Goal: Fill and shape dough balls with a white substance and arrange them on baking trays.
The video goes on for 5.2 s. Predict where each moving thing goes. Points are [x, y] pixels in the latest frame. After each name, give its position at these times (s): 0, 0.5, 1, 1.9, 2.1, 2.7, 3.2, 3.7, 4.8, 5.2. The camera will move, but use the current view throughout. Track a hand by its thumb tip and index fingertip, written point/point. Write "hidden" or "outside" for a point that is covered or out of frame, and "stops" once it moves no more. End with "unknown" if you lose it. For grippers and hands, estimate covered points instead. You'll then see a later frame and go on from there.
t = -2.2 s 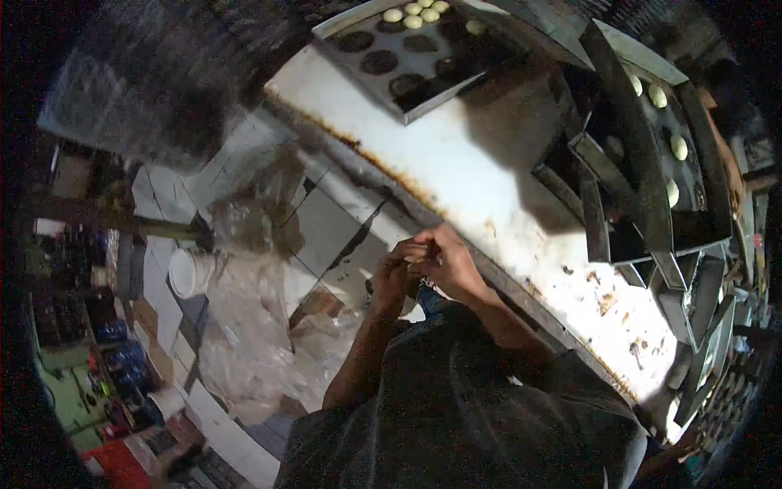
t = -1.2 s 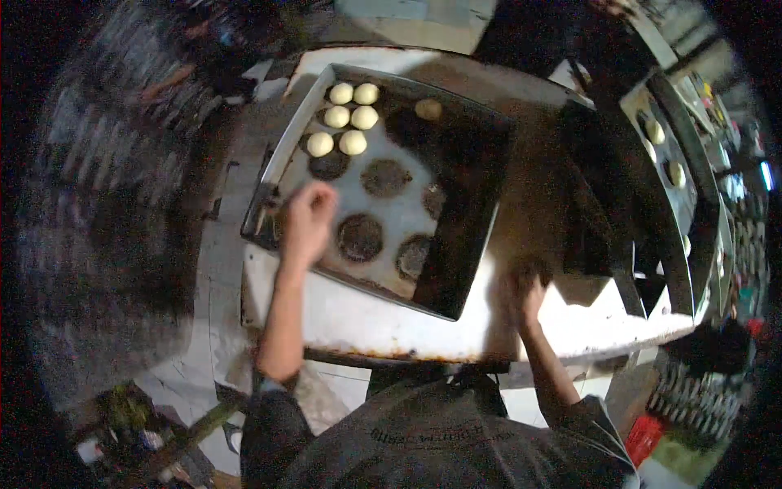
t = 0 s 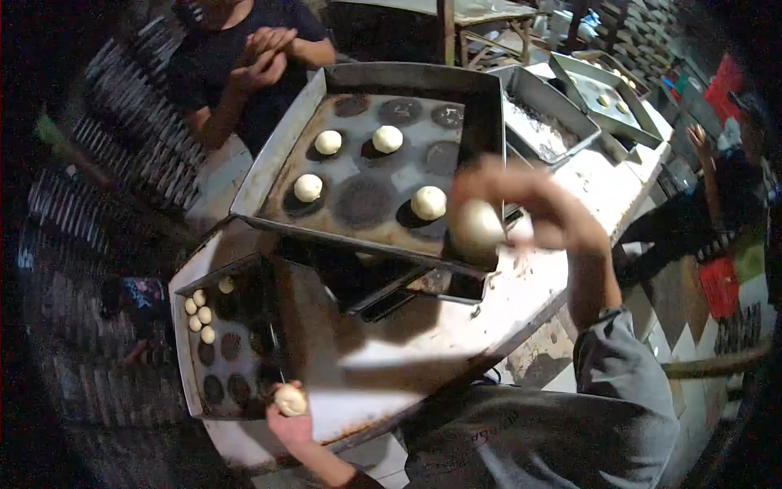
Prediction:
dough ball: [477, 227] [449, 144] stops
dough ball: [290, 400] [487, 407] [614, 352] [593, 254] [587, 210] [565, 253] [561, 228] [565, 184] [561, 325] [549, 321]
metal spoon: hidden hidden [607, 219] [598, 165] [550, 129] [531, 146] [549, 147] [569, 148] [586, 237] [586, 237]
left hand: [272, 402]/[278, 385] [486, 410]/[471, 391] [608, 360]/[598, 348] [568, 258]/[573, 253] [553, 223]/[571, 209] [535, 92]/[539, 95] [551, 253]/[550, 229] [562, 194]/[553, 184] [546, 341]/[544, 329] [541, 333]/[536, 320]
right hand: [492, 250]/[454, 212] [532, 156]/[519, 123] [582, 339]/[561, 347] [603, 173]/[598, 170] [563, 129]/[559, 128] [544, 142]/[543, 144] [539, 151]/[539, 153] [578, 138]/[573, 140] [536, 122]/[532, 121] [510, 131]/[513, 134]

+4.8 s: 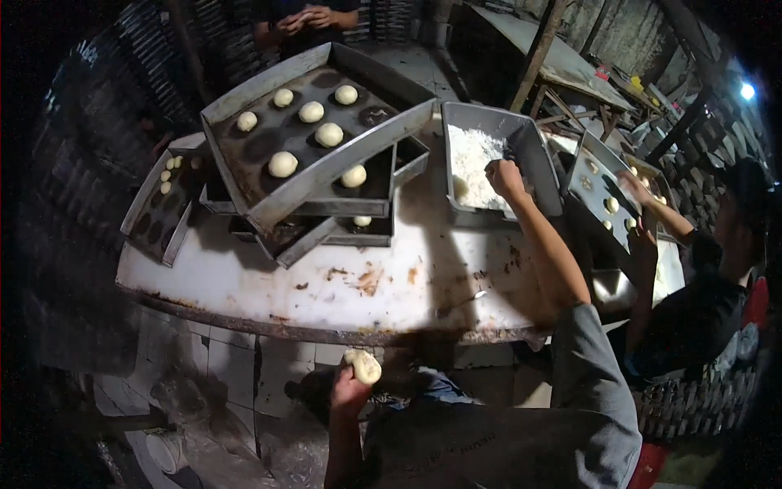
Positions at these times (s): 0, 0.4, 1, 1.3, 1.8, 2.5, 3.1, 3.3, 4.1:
dough ball: [363, 366] [338, 345] [294, 317] [286, 325] [301, 315] [245, 379] [167, 364] [170, 345] hidden
left hand: [342, 368]/[349, 357] [326, 349]/[333, 338] [283, 321]/[293, 309] [275, 327]/[286, 316] [289, 320]/[298, 303] [245, 382]/[245, 365] [166, 368]/[165, 353] [173, 350]/[168, 337] [156, 282]/[173, 269]
right hand: [480, 173]/[479, 171] [460, 174]/[465, 179] [311, 75]/[311, 71] [269, 120]/[271, 118] [305, 306]/[311, 296] [253, 396]/[253, 383] [170, 360]/[173, 356] [173, 357]/[167, 344] [196, 281]/[208, 271]

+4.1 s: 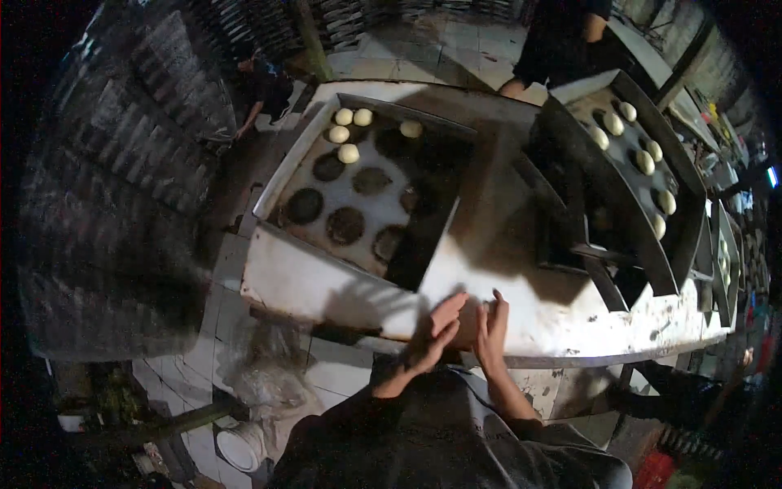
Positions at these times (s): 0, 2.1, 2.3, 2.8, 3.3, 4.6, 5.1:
dough ball: [348, 153] [350, 339] [355, 340] [333, 315] [294, 320] [563, 380] [614, 379]
dough ball: [343, 116] [343, 116] [343, 116] [343, 116] [288, 59] [591, 75] [591, 75]
metal baking tray: [367, 189] [367, 189] [367, 189] [364, 205] [409, 174] [635, 168] [635, 168]
left hand: [457, 324]/[459, 294] [342, 319]/[349, 314] [346, 324]/[353, 322] [316, 305]/[318, 295] [268, 315]/[261, 295] [568, 386]/[560, 366] [642, 391]/[645, 388]
right hand: [485, 306]/[496, 292] [717, 162]/[710, 144] [581, 308]/[579, 259] [417, 298]/[442, 252] [544, 363]/[591, 282] [637, 363]/[630, 360] [665, 369]/[655, 359]

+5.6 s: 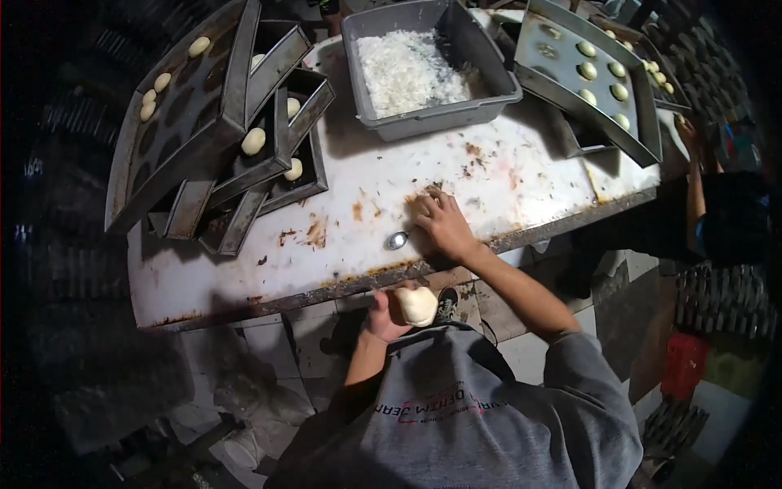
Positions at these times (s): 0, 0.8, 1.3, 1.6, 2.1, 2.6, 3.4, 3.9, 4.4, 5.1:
dough ball: [417, 306] [360, 184] [361, 166] [364, 142] [368, 225] [320, 325] [412, 383] [377, 369] [182, 313] hidden
metal spoon: [407, 233] [391, 165] [382, 126] [378, 118] [394, 213] [414, 209] [444, 203] stops
left hand: [371, 290]/[409, 292] [349, 223]/[352, 195] [359, 191]/[363, 176] [356, 171]/[359, 153] [361, 225]/[369, 214] [336, 319]/[332, 300] [415, 367]/[411, 353] [387, 359]/[397, 357] [191, 330]/[194, 307] [129, 298]/[128, 291]
right hand: [430, 222]/[421, 212] [411, 106]/[421, 110] [388, 116]/[393, 117] [404, 108]/[394, 111] [427, 218]/[411, 212] [355, 308]/[353, 304] [430, 373]/[433, 364] [389, 364]/[394, 353] [206, 292]/[218, 283] [218, 288]/[211, 280]

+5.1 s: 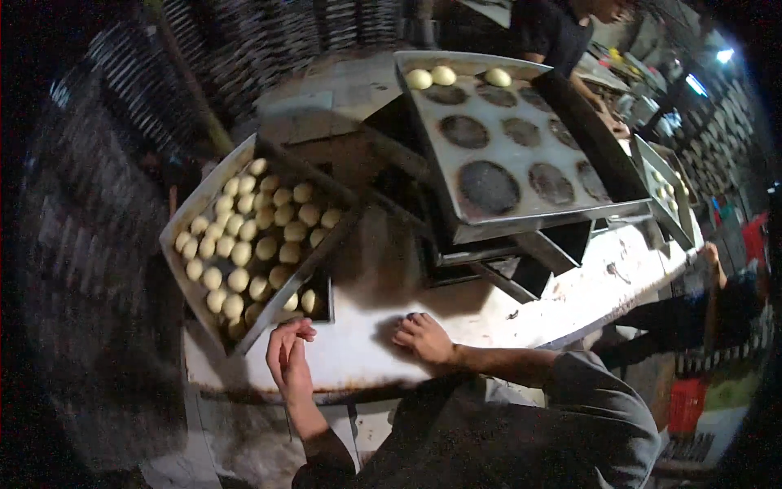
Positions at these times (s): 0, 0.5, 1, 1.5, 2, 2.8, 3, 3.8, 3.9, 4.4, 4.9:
dough ball: [419, 78] [419, 77] [408, 55] [489, 206] [542, 374] [551, 326] [544, 335] [580, 333] [593, 331] [644, 353] [614, 308]
metal spoon: [518, 311] [518, 311] [518, 311] [518, 311] [518, 311] [518, 311] [518, 311] [518, 311] [518, 311] [518, 311] [617, 269]
left hand: [301, 339]/[300, 327] [426, 70]/[426, 60] [420, 57]/[418, 54] [204, 297]/[214, 291] [550, 365]/[547, 359] [542, 322]/[552, 316] [539, 327]/[546, 327] [589, 335]/[588, 325] [600, 333]/[604, 321] [647, 351]/[648, 349] [620, 296]/[618, 299]
right hand: [404, 340]/[391, 329] [388, 361]/[384, 340] [515, 192]/[511, 180] [640, 271]/[640, 265] [598, 284]/[596, 278] [599, 298]/[598, 299] [650, 228]/[648, 228] [699, 256]/[698, 255] [659, 304]/[658, 296] [648, 310]/[635, 310] [625, 281]/[623, 274]

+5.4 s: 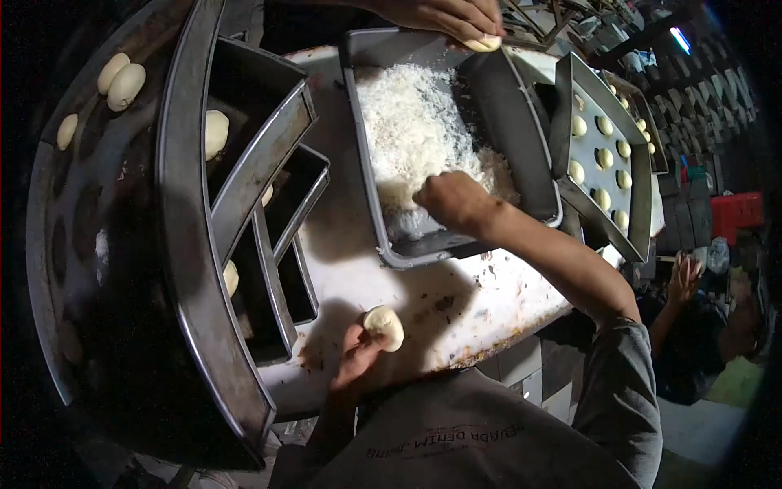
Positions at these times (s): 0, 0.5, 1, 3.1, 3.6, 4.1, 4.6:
dough ball: [384, 328] [347, 326] [354, 313] [373, 478] outside [244, 466] hidden
metal spoon: [437, 255] [395, 176] [402, 235] [482, 442] hidden hidden hidden
left hand: [390, 341]/[385, 314] [331, 337]/[338, 304] [337, 324]/[343, 292] [377, 475]/[369, 469] outside [250, 470]/[239, 463] [170, 429]/[162, 416]
right hand: [426, 199]/[432, 201] [415, 176]/[420, 174] [427, 220]/[424, 222] [389, 481]/[382, 483] outside [248, 464]/[242, 461] [179, 402]/[168, 386]

